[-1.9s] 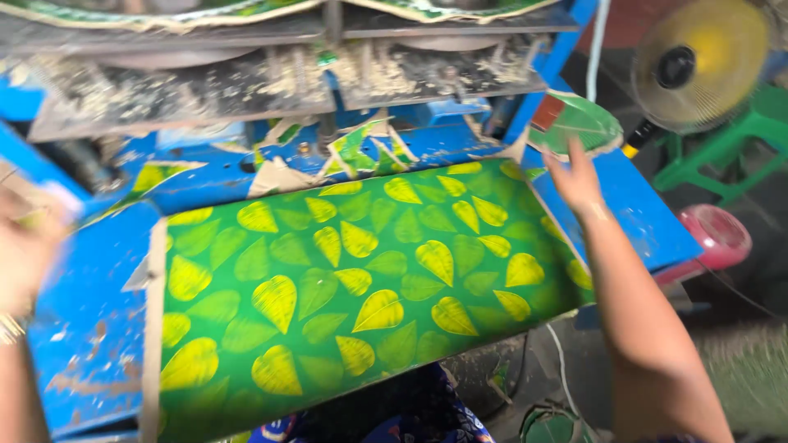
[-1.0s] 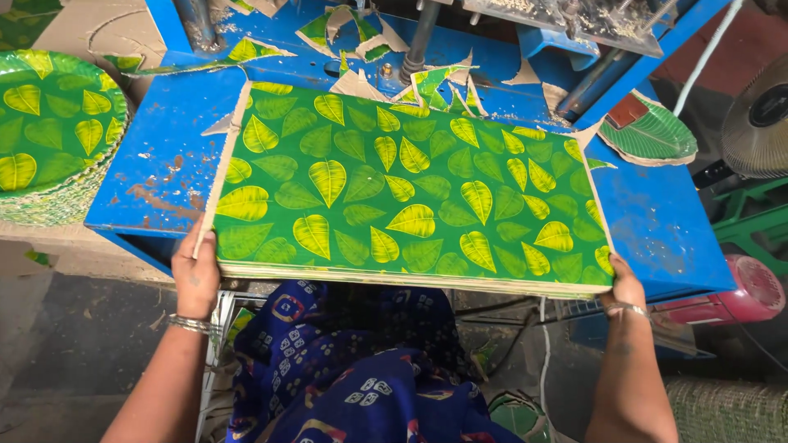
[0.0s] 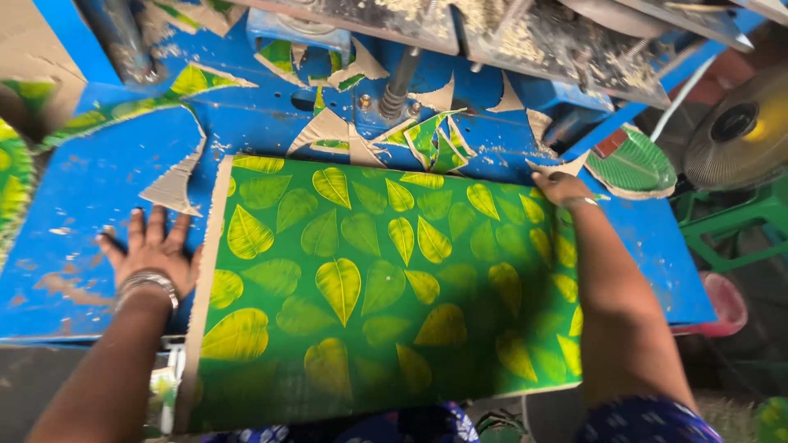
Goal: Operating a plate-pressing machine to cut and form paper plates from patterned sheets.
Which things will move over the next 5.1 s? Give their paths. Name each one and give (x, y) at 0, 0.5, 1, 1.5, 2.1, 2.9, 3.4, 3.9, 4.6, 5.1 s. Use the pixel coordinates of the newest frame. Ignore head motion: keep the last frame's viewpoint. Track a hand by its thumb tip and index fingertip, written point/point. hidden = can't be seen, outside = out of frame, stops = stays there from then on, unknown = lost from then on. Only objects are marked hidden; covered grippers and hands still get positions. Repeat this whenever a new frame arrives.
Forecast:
stack of green leaf-patterned sheets: (388, 289) (388, 289) (388, 289) (388, 289) (388, 289) (429, 300) (412, 276) (399, 259) (418, 262) (410, 246)
bunch of paper offcuts: (431, 141) (375, 116) (246, 78) (234, 82) (388, 67) (399, 69) stops
left hand: (205, 247)/(186, 212) (216, 237)/(190, 205) (220, 228)/(186, 196) (214, 223)/(167, 195) (209, 218)/(170, 192) (165, 401)/(175, 350) unknown
right hand: (531, 172)/(542, 173) (365, 153)/(387, 151) (255, 94)/(252, 69) (180, 195)/(123, 167) (317, 96)/(309, 83) (641, 316)/(629, 302) (648, 342)/(630, 326) (618, 306)/(608, 293) (628, 304)/(612, 299) (607, 277)/(613, 280)

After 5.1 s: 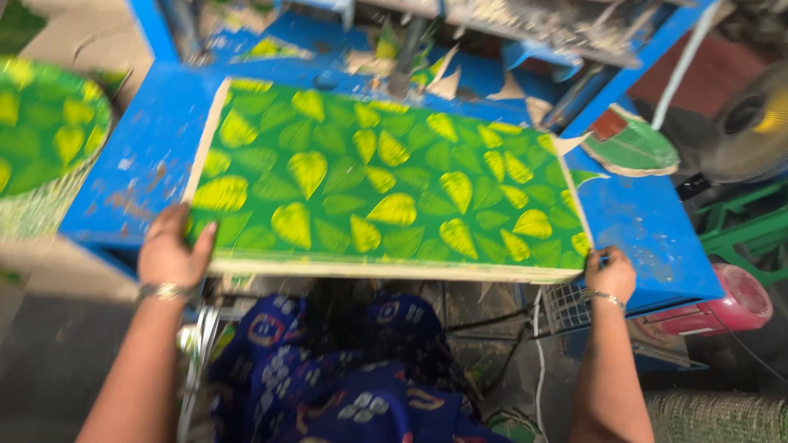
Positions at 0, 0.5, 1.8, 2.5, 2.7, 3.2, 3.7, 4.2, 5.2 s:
stack of green leaf-patterned sheets: (392, 182) (367, 173) (369, 213) stops
green leaf-patterned sheet: hidden hidden (461, 233) (461, 233) (461, 233) (461, 233) (461, 233) (461, 233) (483, 203)
large green paper plate: hidden hidden outside outside outside outside (205, 35) (122, 89) outside
green paper plate: hidden hidden outside outside (545, 8) (533, 20) (520, 34) (442, 133) outside
left hand: (208, 223)/(184, 204) (188, 218)/(158, 221) (283, 113)/(260, 74) (365, 25)/(362, 23) (357, 13)/(355, 15) (326, 82)/(313, 39) (176, 163)/(153, 146) (93, 303)/(82, 278) (14, 195)/(22, 190)
right hand: (591, 250)/(599, 254) (580, 233)/(596, 243) (570, 149)/(591, 138) (622, 27)/(604, 31) (609, 32)/(603, 32) (584, 43)/(597, 48) (500, 68)/(504, 63) (456, 236)/(457, 226) (557, 271)/(568, 245)

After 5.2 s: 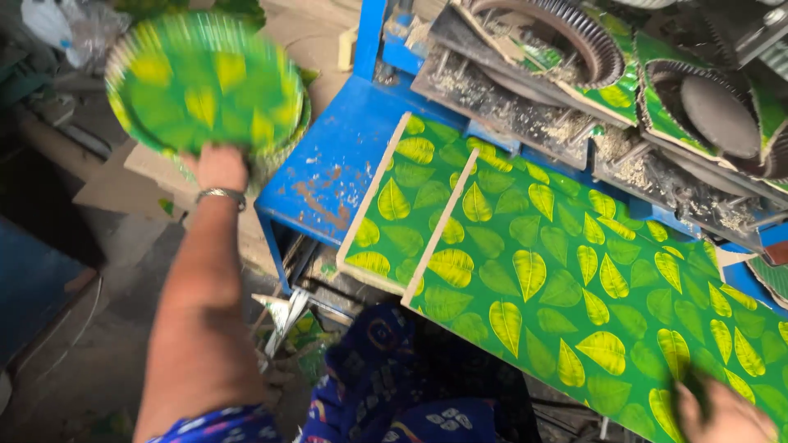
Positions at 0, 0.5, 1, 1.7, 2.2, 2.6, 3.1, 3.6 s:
green leaf-patterned sheet: (609, 289) (603, 309) (596, 333) (578, 253) (551, 253) (592, 135) (641, 98) (613, 106)
green paper plate: (203, 84) (238, 106) stops
left hand: (235, 155)/(239, 152) (332, 198)/(325, 173) (396, 285)/(397, 246) (288, 189)/(312, 184) (213, 240)/(235, 225) (340, 84)/(337, 74) (391, 20)/outside (430, 71)/(415, 43)

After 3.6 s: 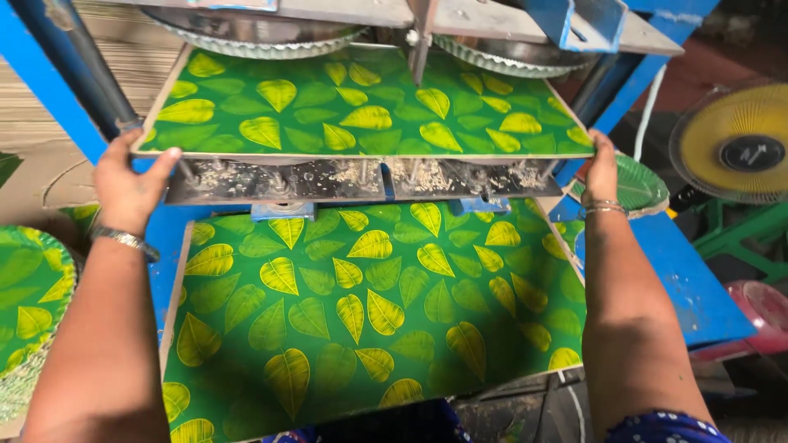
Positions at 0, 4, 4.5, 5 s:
stack of green leaf-patterned sheets: (376, 308) (376, 308) (376, 308) (358, 317)
green leaf-patterned sheet: (367, 105) (344, 81) (355, 66) hidden
green leaf-patterned sheet: (376, 304) (376, 304) (376, 304) (358, 313)
left hand: (174, 155)/(140, 135) (122, 127)/(127, 132) (142, 90)/(70, 60) (180, 399)/(153, 363)
right hand: (604, 136)/(589, 125) (599, 105)/(585, 99) (580, 132)/(600, 112) (593, 336)/(593, 327)

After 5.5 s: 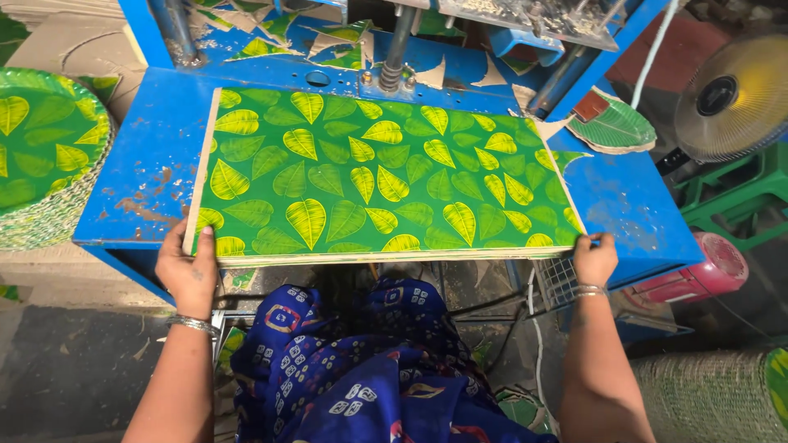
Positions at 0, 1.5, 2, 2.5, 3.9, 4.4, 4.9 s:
stack of green leaf-patterned sheets: (388, 176) (423, 172) stops
green leaf-patterned sheet: (388, 172) (200, 229) (178, 200) (163, 181) (274, 53) (164, 196) (330, 204)
right hand: (586, 234)/(591, 238) (380, 194)/(336, 186) (353, 170)/(352, 130) (396, 231)/(402, 172) (384, 97)/(361, 70) (367, 171)/(326, 141) (479, 240)/(446, 205)

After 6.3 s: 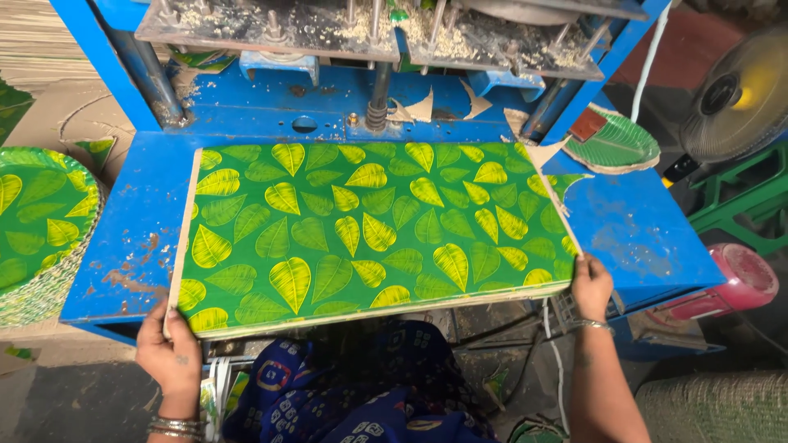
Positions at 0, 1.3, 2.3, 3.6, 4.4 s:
large green paper plate: hidden (312, 5) (374, 41) outside outside
green paper plate: hidden (534, 4) (541, 130) outside outside
green cut-out sheet trimming: hidden (332, 60) (332, 60) (332, 60) (329, 102)
green cut-out sheet trimming: hidden (434, 39) (434, 39) (434, 39) (439, 64)
left hand: (173, 312)/(165, 301) (359, 58)/(348, 56) (236, 82)/(240, 92) (51, 268)/(43, 260) (260, 160)/(261, 151)
right hand: (581, 256)/(581, 253) (525, 94)/(521, 92) (614, 186)/(607, 169) (549, 251)/(543, 250) (405, 127)/(402, 122)

